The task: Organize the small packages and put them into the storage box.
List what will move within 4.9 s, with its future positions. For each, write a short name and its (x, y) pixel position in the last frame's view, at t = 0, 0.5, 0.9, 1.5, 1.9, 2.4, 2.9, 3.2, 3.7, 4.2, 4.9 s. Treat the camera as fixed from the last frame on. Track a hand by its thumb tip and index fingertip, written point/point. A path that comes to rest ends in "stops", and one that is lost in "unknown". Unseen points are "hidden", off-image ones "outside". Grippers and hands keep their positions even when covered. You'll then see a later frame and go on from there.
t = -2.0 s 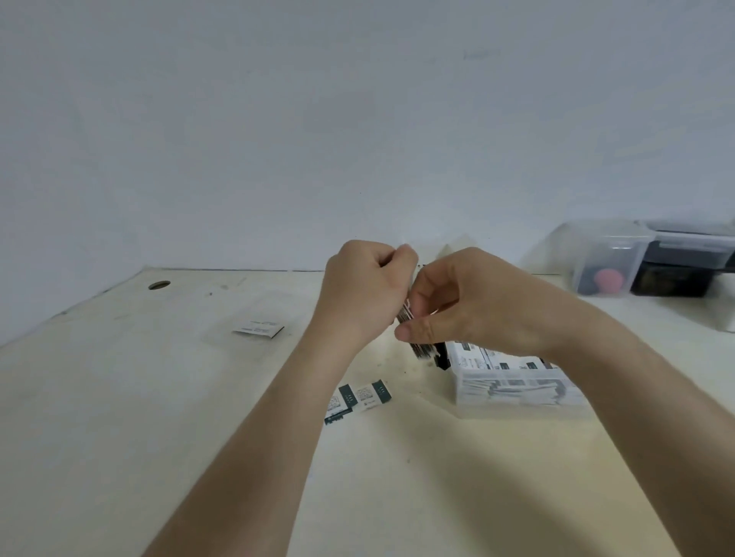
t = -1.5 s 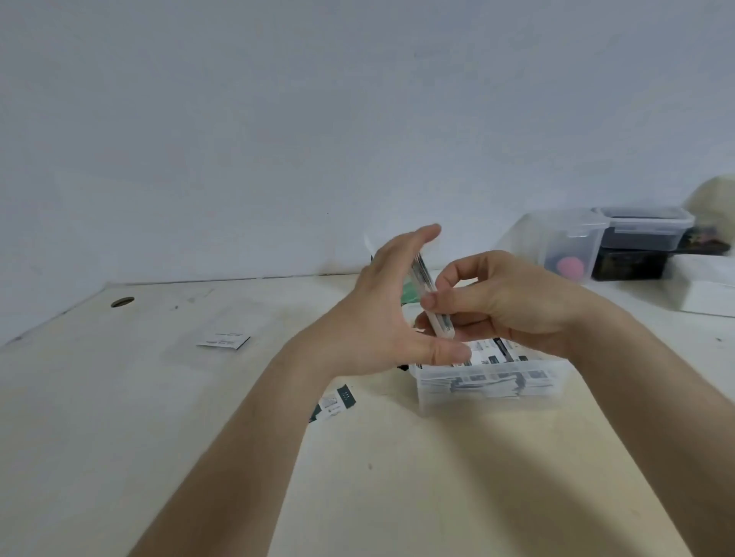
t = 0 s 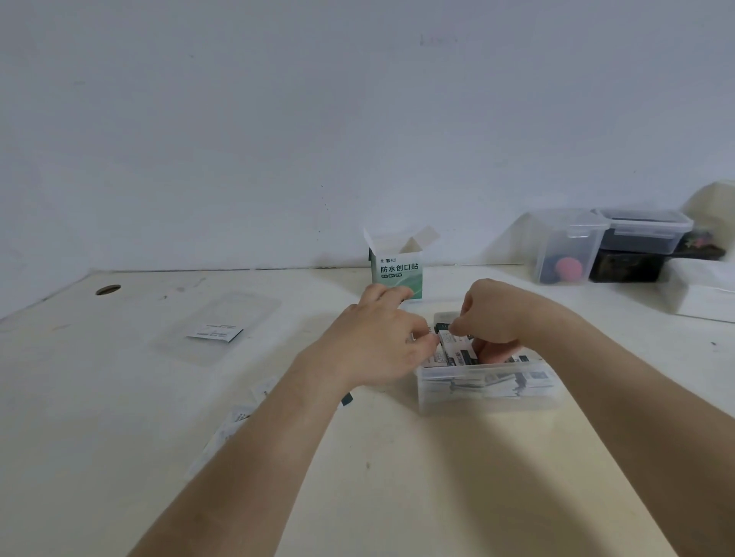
stack of bandage packets: (456, 348) (427, 347) stops
bunch of bandage packets: (255, 408) (255, 408) (255, 408) (270, 407) (277, 382) (266, 355) (300, 344) (303, 330) (291, 345) (333, 329) (320, 350)
single bandage packet: hidden hidden hidden hidden hidden hidden (267, 400) (267, 400) (267, 400) (267, 400) (242, 380)
left hand: (436, 332)/(432, 342) (376, 318)/(388, 317) (282, 463)/(263, 385) (259, 429)/(280, 372) (273, 365)/(276, 365) (234, 309)/(238, 302) (295, 388)/(287, 387) (282, 342)/(258, 336) (264, 316)/(242, 326) (315, 352)/(304, 316) (297, 356)/(263, 365)
right hand: (459, 324)/(469, 330) (441, 297)/(449, 299) (293, 370)/(297, 356) (297, 420)/(301, 386) (306, 377)/(310, 378) (286, 380)/(258, 361) (308, 326)/(286, 336) (317, 326)/(300, 322) (290, 336)/(269, 345) (341, 337)/(322, 329) (330, 355)/(310, 355)

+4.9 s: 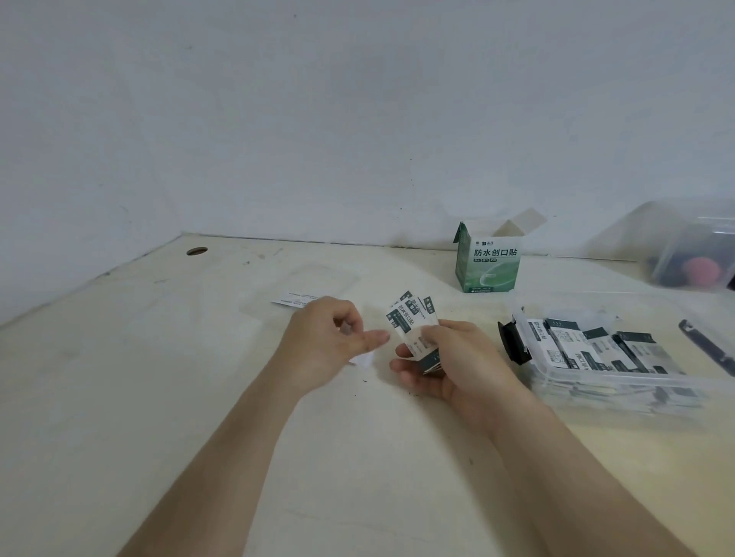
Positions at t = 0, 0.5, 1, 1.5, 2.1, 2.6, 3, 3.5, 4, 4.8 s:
bunch of bandage packets: (418, 331) (407, 318) (391, 319) (411, 317) (410, 321) (391, 333) (408, 341) (385, 340) (377, 317) (485, 302)
single bandage packet: (296, 302) (296, 302) (296, 302) (328, 307) (393, 317) (388, 332) hidden hidden hidden hidden
single bandage packet: (361, 351) (359, 303) (385, 312) hidden hidden hidden hidden hidden hidden hidden
left hand: (392, 334)/(358, 339) (356, 289)/(360, 255) (384, 290)/(395, 260) (332, 304)/(320, 297) (379, 287)/(379, 282) (375, 305)/(390, 277) (402, 311)/(418, 318) (374, 306)/(378, 320) (378, 281)/(388, 273) (515, 342)/(528, 215)
right hand: (425, 337)/(405, 334) (409, 322)/(394, 321) (382, 316)/(362, 312) (409, 322)/(395, 323) (409, 314)/(391, 326) (396, 307)/(373, 335) (405, 306)/(382, 325) (361, 355)/(392, 343) (361, 331)/(390, 336) (474, 278)/(464, 295)

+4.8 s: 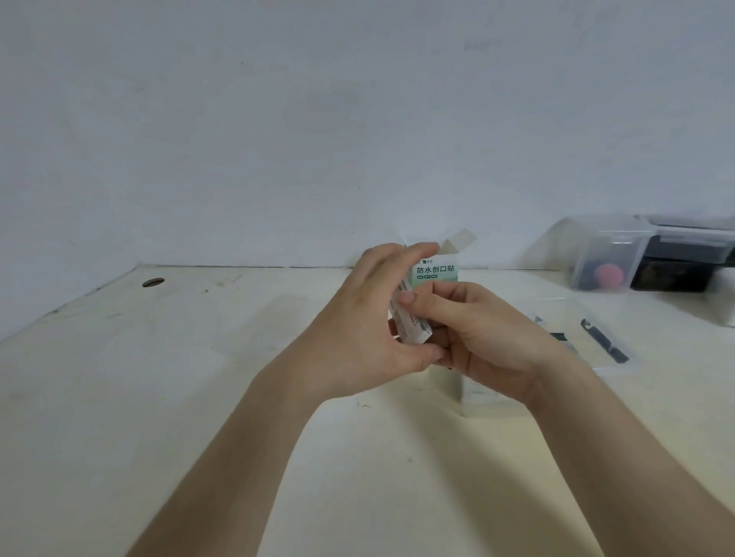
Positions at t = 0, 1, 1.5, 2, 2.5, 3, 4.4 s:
clear plastic storage box: (551, 356) (551, 356) (551, 356) (551, 356) (502, 376) (386, 359) (389, 354)
clear plastic lid: (266, 327) (266, 327) (266, 327) (266, 327) (266, 327) (266, 327) (320, 309)
bunch of bandage packets: (409, 316) (477, 354) (480, 350) (486, 354) (372, 342) stops
single bandage packet: hidden hidden hidden hidden hidden (515, 321) (486, 336)
left hand: (438, 349)/(439, 241) (471, 339)/(468, 352) (466, 354)/(495, 367) (478, 358)/(490, 360) (436, 346)/(465, 339) (342, 318)/(357, 301) (285, 314)/(301, 307)
right hand: (397, 296)/(394, 311) (496, 349)/(520, 336) (491, 344)/(508, 341) (519, 334)/(502, 333) (464, 318)/(463, 324) (360, 311)/(362, 308) (500, 349)/(503, 337)

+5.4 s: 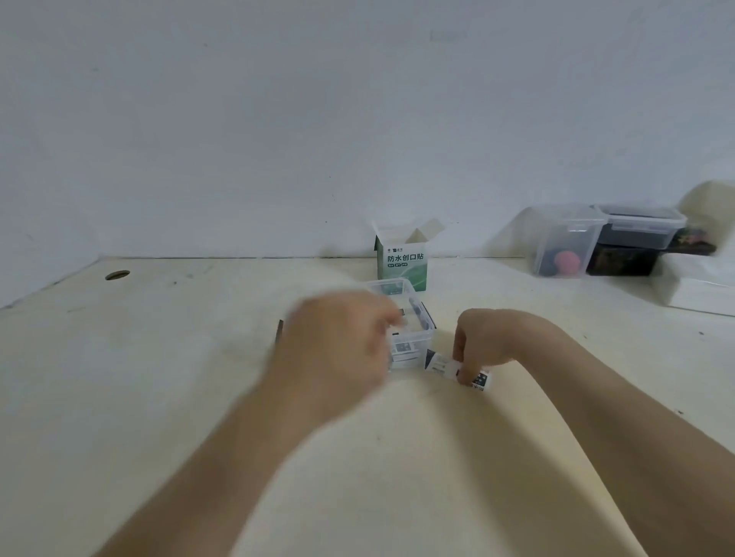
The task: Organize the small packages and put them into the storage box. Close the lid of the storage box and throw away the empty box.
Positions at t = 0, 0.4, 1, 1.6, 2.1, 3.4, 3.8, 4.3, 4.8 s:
clear plastic lid: (270, 333) (270, 333) (270, 333) (270, 333) (276, 336) (359, 306) (359, 311) stops
single bandage packet: (457, 370) (473, 364) (336, 313) (309, 328) (317, 335) hidden hidden hidden hidden
left hand: (368, 321)/(393, 320) (463, 344)/(461, 320) (294, 305)/(310, 303) (251, 307)/(263, 292) (280, 351)/(263, 337) (298, 300)/(303, 302) (296, 310)/(306, 314) (300, 306)/(289, 306) (304, 310)/(300, 325)
right hand: (456, 381)/(462, 365) (470, 386)/(477, 355) (348, 314)/(351, 312) (325, 330)/(333, 330) (341, 290)/(328, 298) (434, 296)/(434, 314) (431, 303)/(429, 316) (418, 309)/(425, 310) (425, 306)/(433, 321)

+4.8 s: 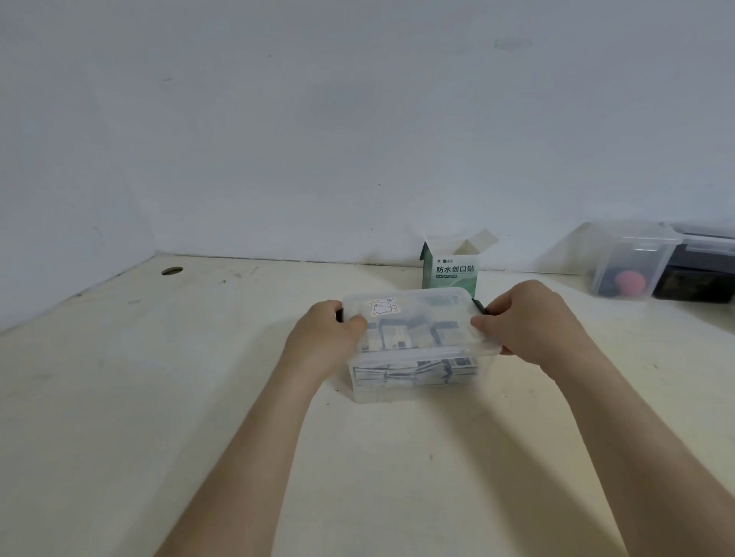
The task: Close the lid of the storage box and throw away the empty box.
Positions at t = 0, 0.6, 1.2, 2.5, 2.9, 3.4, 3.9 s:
clear plastic storage box: (415, 355) (407, 350) (369, 334) (419, 356) hidden hidden hidden
clear plastic lid: (415, 322) (411, 319) (368, 303) (425, 319) hidden hidden hidden
green and white cardboard bandage box: (450, 273) (450, 273) (448, 275) outside hidden outside outside
left hand: (355, 316)/(351, 332) (343, 311)/(341, 315) (401, 325)/(397, 288) outside unknown
right hand: (480, 320)/(488, 337) (472, 304)/(493, 330) (464, 284)/(453, 242) outside unknown

